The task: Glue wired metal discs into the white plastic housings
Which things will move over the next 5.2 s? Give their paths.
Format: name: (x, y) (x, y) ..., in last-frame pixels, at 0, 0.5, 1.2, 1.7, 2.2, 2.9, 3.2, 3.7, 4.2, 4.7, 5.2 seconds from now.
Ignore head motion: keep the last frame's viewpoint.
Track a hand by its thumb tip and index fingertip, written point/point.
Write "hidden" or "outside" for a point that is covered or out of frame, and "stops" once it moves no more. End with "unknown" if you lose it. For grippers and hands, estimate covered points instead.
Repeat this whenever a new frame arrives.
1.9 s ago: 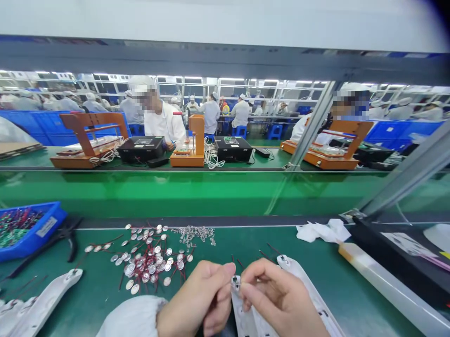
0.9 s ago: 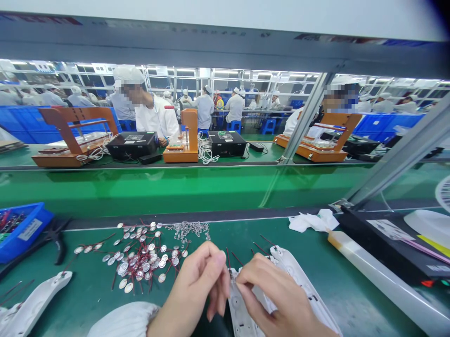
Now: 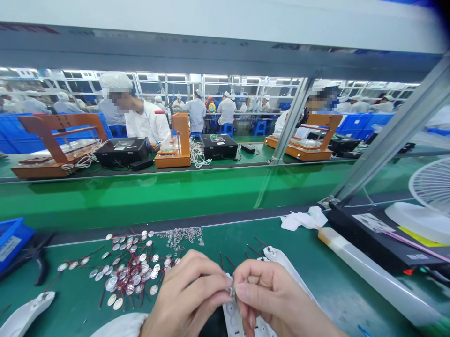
small tangled metal spring clips: (233, 291) (229, 288) (226, 280) (230, 284) (231, 277) (234, 280) (233, 280) (231, 282) (228, 284) (232, 288) (233, 285)
left hand: (227, 293)/(231, 290) (222, 284)/(226, 298) (220, 276)/(221, 297) (223, 281)/(227, 296) (233, 300)/(234, 293) (233, 279)/(233, 290) (232, 278)/(229, 293) (231, 281)/(224, 304) (233, 284)/(225, 308) (239, 284)/(230, 308) (233, 278)/(227, 306)
right hand: (234, 285)/(235, 297) (226, 286)/(231, 296) (258, 304)/(228, 289) (246, 298)/(231, 291) (239, 274)/(235, 293) (245, 286)/(234, 294) (242, 281)/(234, 284) (247, 289)/(233, 298) (247, 292)/(228, 293) (260, 321)/(233, 306) (257, 307)/(234, 299)

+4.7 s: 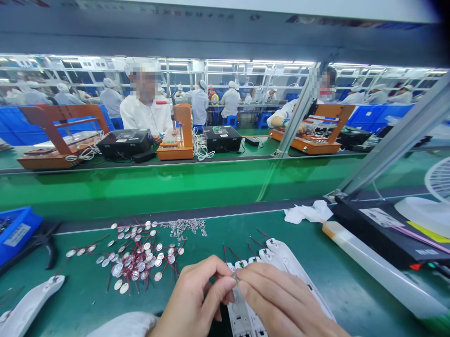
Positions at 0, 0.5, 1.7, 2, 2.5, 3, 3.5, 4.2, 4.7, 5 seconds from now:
small tangled metal spring clips: (236, 277) (237, 274) (240, 278) (243, 280) (240, 273) (238, 275) (241, 279) (243, 280) (245, 275) (242, 275)
left hand: (243, 273)/(233, 296) (238, 268)/(231, 294) (234, 275)/(238, 279) (233, 275)/(243, 282) (236, 275)/(241, 280) (244, 276)/(233, 281) (249, 281)/(239, 285) (249, 281)/(243, 289) (236, 279)/(246, 276) (231, 278)/(243, 280)
right hand: (265, 310)/(237, 294) (262, 296)/(238, 288) (235, 270)/(241, 282) (242, 269)/(242, 284) (243, 275)/(239, 274) (241, 276)/(241, 281) (247, 276)/(246, 286) (253, 278)/(255, 295) (247, 281)/(254, 283) (244, 282)/(250, 282)

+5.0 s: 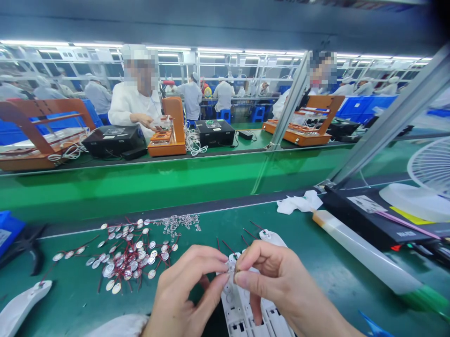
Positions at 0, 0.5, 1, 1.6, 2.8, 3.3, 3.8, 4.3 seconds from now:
small tangled metal spring clips: (233, 270) (232, 277) (232, 279) (236, 278) hidden hidden hidden hidden
left hand: (222, 273)/(233, 275) (222, 272)/(236, 276) (229, 280)/(234, 284) (241, 282)/(235, 280) unknown
right hand: (234, 277)/(241, 276) (231, 286)/(235, 285) (247, 276)/(230, 280) (245, 270)/(235, 280) (306, 205)/(305, 209) (365, 193)/(373, 191) (326, 211)/(333, 215) (283, 261)/(286, 271)

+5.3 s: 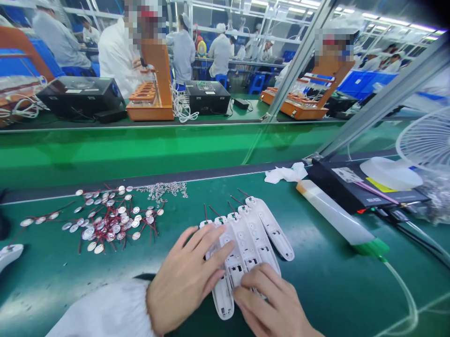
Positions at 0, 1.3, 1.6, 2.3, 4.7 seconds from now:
left hand: (223, 267)/(236, 250) (190, 215)/(195, 211) (181, 195)/(181, 196) (186, 192)/(186, 196) unknown

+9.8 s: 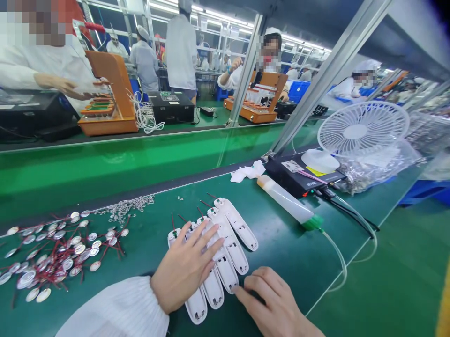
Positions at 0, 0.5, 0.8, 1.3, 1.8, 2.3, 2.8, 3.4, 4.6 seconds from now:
small metal spring clip: (180, 198) (180, 198) (180, 198) (180, 198) (182, 199) (213, 264) hidden hidden hidden
left hand: (216, 258)/(226, 241) (219, 260)/(225, 242) (217, 259)/(225, 240) (190, 225)/(196, 212) (184, 199)/(182, 203) (220, 262)/(206, 262) (217, 267)/(223, 246) (236, 261)/(242, 244) (131, 207)/(136, 209)
right hand: (248, 294)/(233, 291) (247, 296)/(233, 289) (251, 299)/(232, 287) (255, 284)/(241, 275) (252, 274)/(240, 270) (231, 268)/(217, 268) (268, 263)/(259, 265) (255, 270)/(244, 271) (263, 270)/(250, 262)

